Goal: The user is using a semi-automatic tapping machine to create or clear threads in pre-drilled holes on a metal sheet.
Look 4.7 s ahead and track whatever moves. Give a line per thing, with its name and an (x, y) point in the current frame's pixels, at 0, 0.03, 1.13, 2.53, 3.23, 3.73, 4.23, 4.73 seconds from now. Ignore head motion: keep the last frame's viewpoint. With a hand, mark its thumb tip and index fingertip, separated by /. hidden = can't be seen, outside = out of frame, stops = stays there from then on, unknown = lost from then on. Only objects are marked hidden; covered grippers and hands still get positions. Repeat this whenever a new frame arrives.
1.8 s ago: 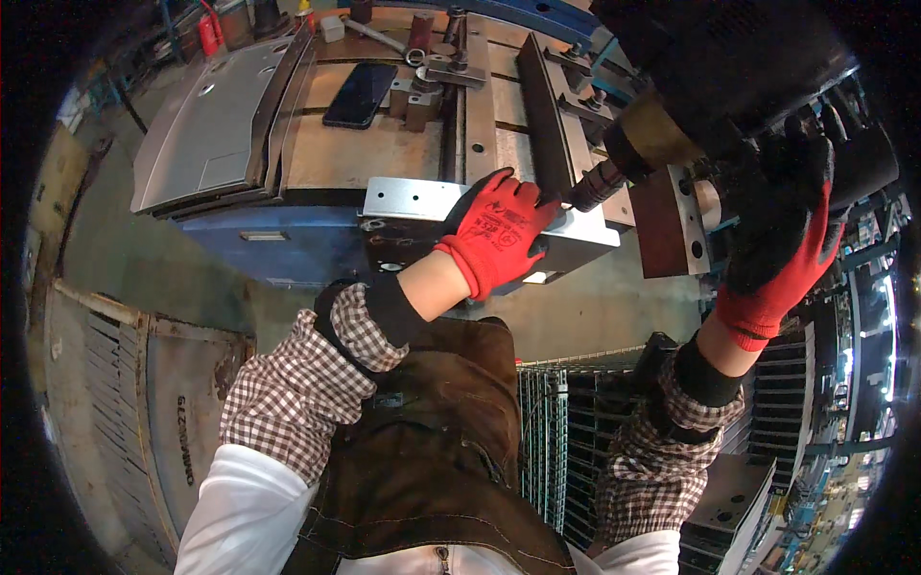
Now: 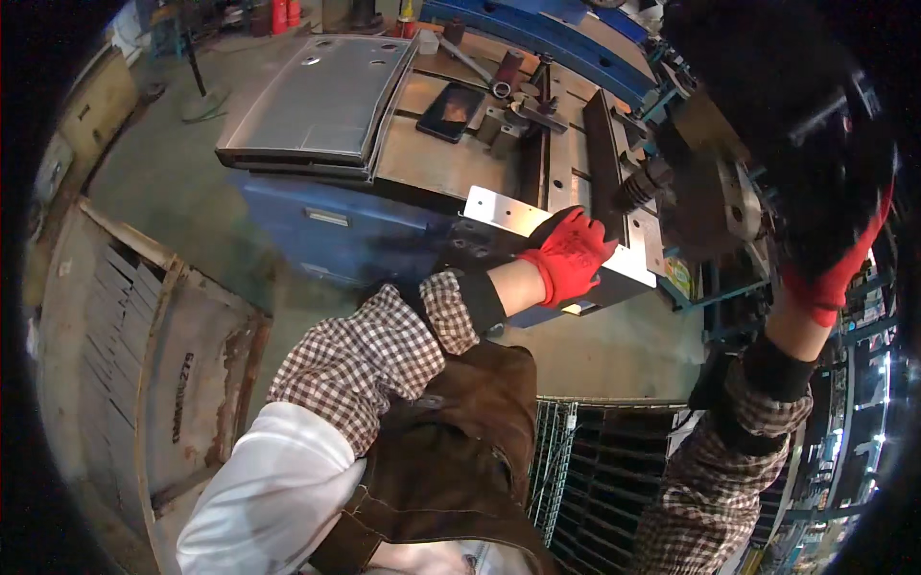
tapping machine head: (699, 126) (694, 124) (627, 115) (607, 127) (611, 129) hidden hidden hidden
right hand: (850, 147)/(855, 104) (840, 135)/(847, 91) (738, 53)/(759, 12) (717, 74)/(748, 42) (731, 75)/(751, 36) unknown

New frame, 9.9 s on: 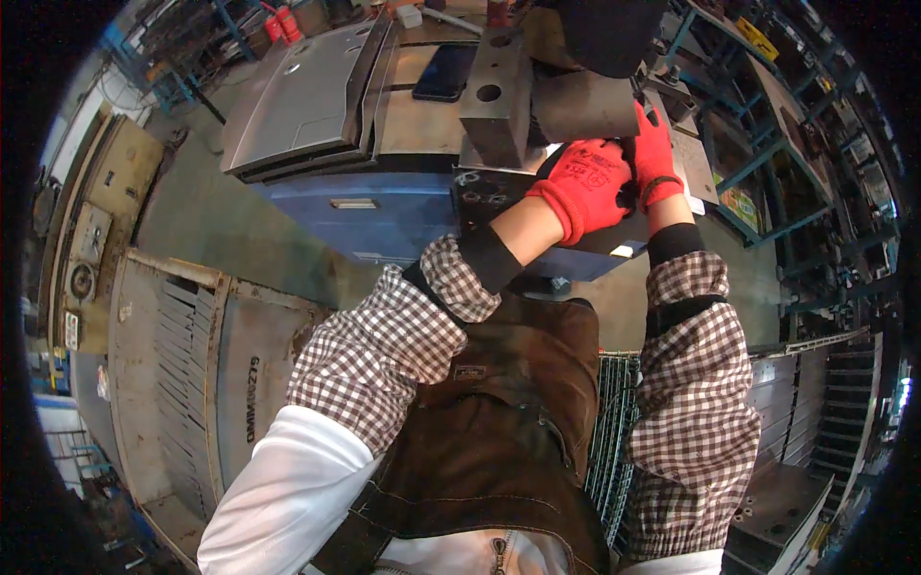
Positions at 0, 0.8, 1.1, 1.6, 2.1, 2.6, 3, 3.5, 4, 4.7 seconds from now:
bent metal sheet with drilled holes: (518, 187) (518, 188) (520, 188) (522, 187) (525, 190) (529, 190) (528, 189) (527, 187) (601, 225) (636, 244)
tapping machine head: (558, 37) (558, 37) (558, 37) (558, 37) (562, 44) (567, 36) (565, 27) outside outside outside
left hand: (623, 210)/(622, 172) (627, 209)/(625, 174) (628, 209)/(625, 175) (621, 211)/(626, 173) (628, 203)/(630, 171) (626, 210)/(626, 180) (628, 213)/(624, 181) (620, 208)/(635, 162) (616, 217)/(635, 164) (526, 271)/(530, 204)

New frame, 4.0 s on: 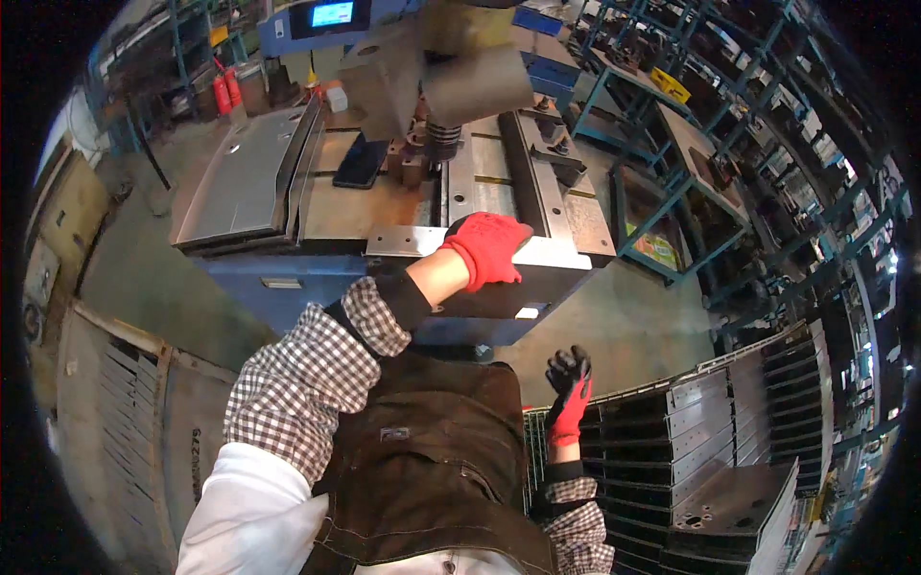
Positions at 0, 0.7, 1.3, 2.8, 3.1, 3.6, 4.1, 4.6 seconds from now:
bent metal sheet with drilled holes: (497, 290) (520, 301) (460, 274) (434, 261) (430, 263) stops
tapping machine head: (466, 26) (466, 26) (466, 26) (452, 38) (447, 74) (439, 129) (438, 137) (443, 138)
left hand: (509, 281)/(524, 232) (425, 333)/(426, 278) (442, 334)/(446, 310) (505, 279)/(512, 229) (506, 279)/(510, 229) (509, 274)/(499, 244) (504, 278)/(489, 256) (507, 290)/(512, 243)
right hand: (580, 360)/(572, 346) (572, 360)/(611, 307) (498, 284)/(494, 229) (445, 25)/outside unknown

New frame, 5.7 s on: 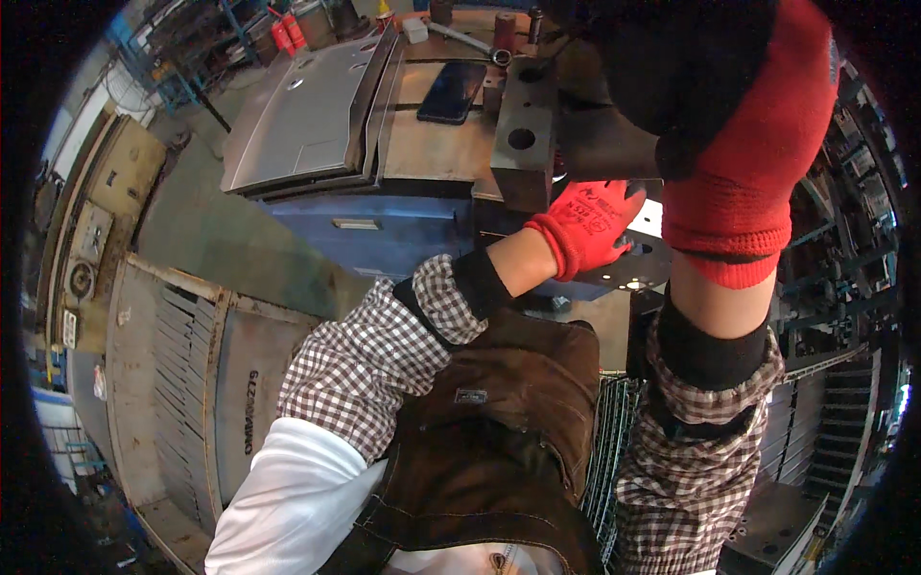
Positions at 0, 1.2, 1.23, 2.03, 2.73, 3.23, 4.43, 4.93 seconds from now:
bent metal sheet with drilled holes: (521, 223) (518, 223) (519, 223) (607, 274) (604, 271) (603, 270) (528, 220) (527, 220)
left hand: (628, 246)/(633, 195) (616, 245)/(631, 201) (617, 246)/(632, 202) (630, 241)/(635, 192) (620, 241)/(625, 193) (621, 244)/(626, 194) (618, 248)/(636, 201) (624, 238)/(611, 224)

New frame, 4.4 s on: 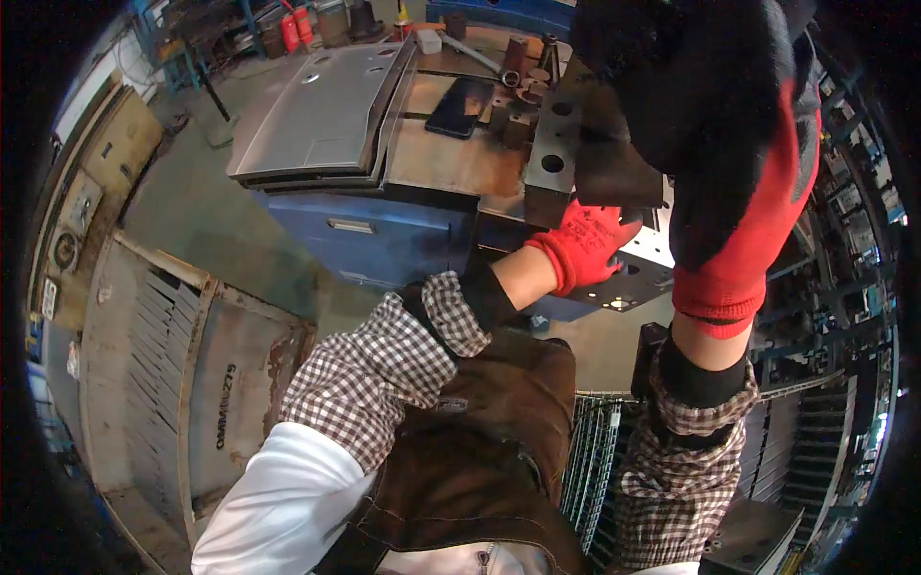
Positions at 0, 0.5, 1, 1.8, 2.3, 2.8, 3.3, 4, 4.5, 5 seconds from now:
bent metal sheet with drilled holes: (524, 237) (523, 237) (525, 237) (598, 278) (604, 285) (606, 285) (604, 285) (599, 289) stops
tapping machine head: (604, 109) (603, 105) (604, 105) (759, 84) (792, 118) (788, 165) (766, 175) (754, 140) (739, 143) (738, 162)
left hand: (607, 269)/(627, 227) (614, 260)/(602, 246) (609, 266)/(600, 248) (613, 264)/(635, 218) (623, 267)/(637, 220) (621, 266)/(635, 217) (624, 267)/(638, 218) (619, 265)/(634, 220) stops
right hand: (717, 99)/(757, 32) (707, 57)/outside (701, 26)/outside unknown

